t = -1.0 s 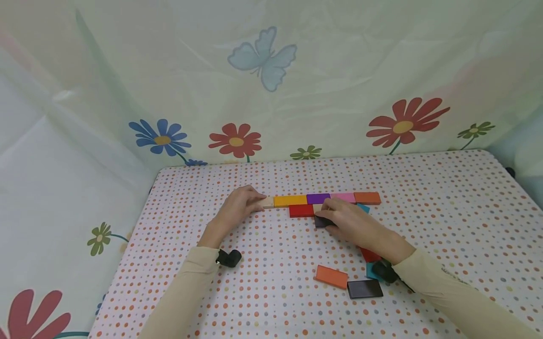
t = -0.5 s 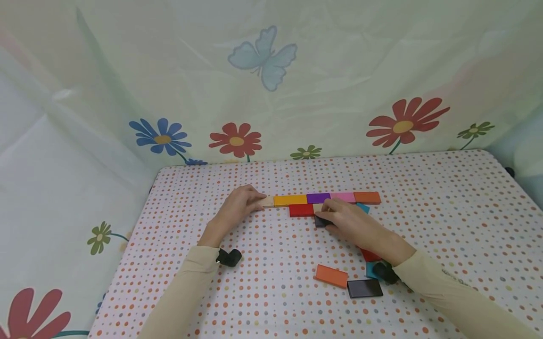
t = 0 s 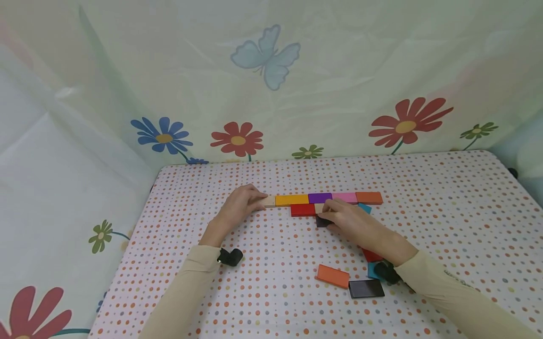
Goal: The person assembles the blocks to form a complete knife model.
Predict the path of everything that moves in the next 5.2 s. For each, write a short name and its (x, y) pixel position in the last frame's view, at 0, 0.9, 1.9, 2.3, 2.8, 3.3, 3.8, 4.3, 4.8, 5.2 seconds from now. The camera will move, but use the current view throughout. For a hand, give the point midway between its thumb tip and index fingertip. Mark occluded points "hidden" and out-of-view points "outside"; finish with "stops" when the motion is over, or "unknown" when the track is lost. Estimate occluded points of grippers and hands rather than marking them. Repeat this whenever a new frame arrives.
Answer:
orange rectangular block: (333, 277) (331, 276) (309, 225) (303, 218) (303, 221) stops
right hand: (337, 224) (334, 280) (315, 229) (309, 221) (312, 224) (311, 224) (312, 223) (323, 220) (355, 278) (367, 297)

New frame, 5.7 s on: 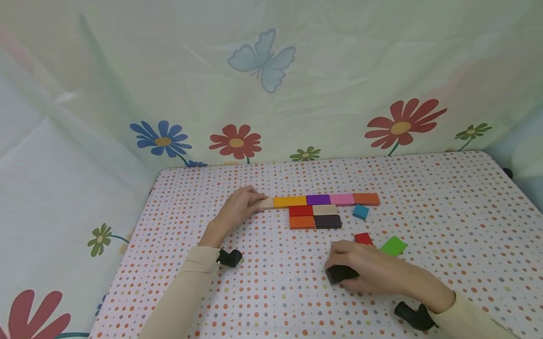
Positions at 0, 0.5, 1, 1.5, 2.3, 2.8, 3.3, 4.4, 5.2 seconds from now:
black rectangular block: (342, 273) (309, 231) (302, 234) (301, 234) (299, 234) (300, 235) (303, 233) stops
red rectangular block: (364, 240) (364, 240) (364, 240) (364, 240) (364, 240) (364, 240) (364, 240) (370, 250) (366, 248)
left hand: (277, 204) (277, 204) (277, 204) (277, 203) (276, 203) (277, 203) (277, 203) (323, 225) (323, 225)
right hand: (344, 279) (317, 234) (309, 235) (307, 236) (308, 236) (308, 236) (311, 234) (376, 253) (375, 248)

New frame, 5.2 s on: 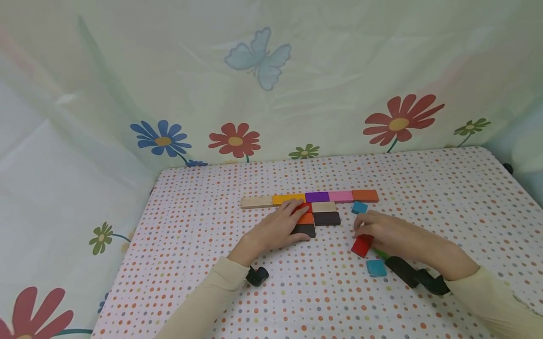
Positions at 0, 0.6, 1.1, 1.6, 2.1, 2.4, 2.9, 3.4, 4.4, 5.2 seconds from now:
red rectangular block: (363, 244) (345, 229) (328, 227) stops
green rectangular block: (381, 254) (381, 254) (381, 254) (381, 254) (381, 254) (381, 254) (381, 254) (381, 254) (389, 247) (346, 213)
right hand: (374, 244) (351, 235) (336, 229) (336, 233) (335, 233) (335, 234) (341, 225) (353, 221) (398, 252) (352, 217)

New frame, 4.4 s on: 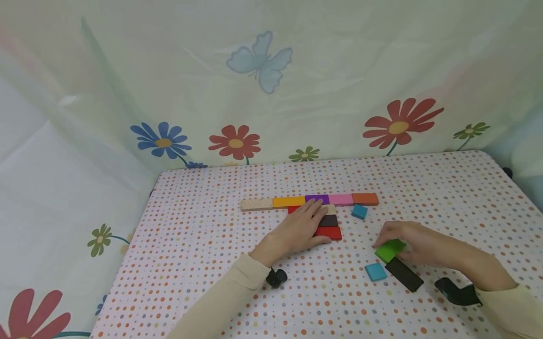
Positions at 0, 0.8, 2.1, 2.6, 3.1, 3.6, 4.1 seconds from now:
green rectangular block: (389, 250) (346, 215) (347, 209) (347, 210) (346, 210) (348, 211) (344, 209)
right hand: (398, 255) (352, 220) (356, 211) (357, 211) (356, 214) (355, 218) (399, 270)

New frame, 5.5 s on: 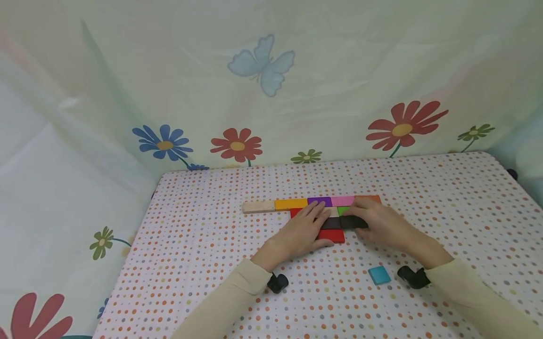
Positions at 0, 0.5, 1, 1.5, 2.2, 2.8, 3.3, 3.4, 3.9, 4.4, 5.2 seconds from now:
right hand: (363, 223) (363, 225) (363, 225) (363, 228) (362, 226) (389, 217) (389, 219) (390, 220) (391, 221) (388, 223) (381, 213)

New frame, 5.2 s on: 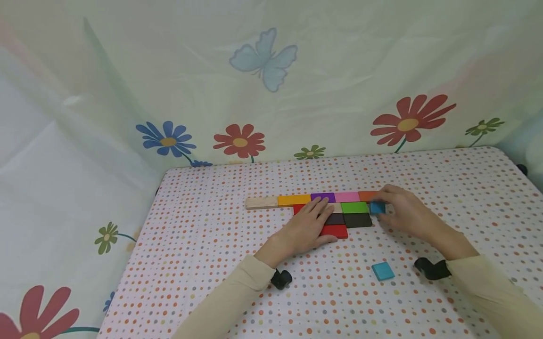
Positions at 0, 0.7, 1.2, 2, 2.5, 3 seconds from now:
small light blue square block: (383, 271) (383, 271) (383, 271) (383, 271) (363, 237) (355, 232)
right hand: (385, 210) (384, 210) (380, 222) (389, 277) (370, 241) (364, 236)

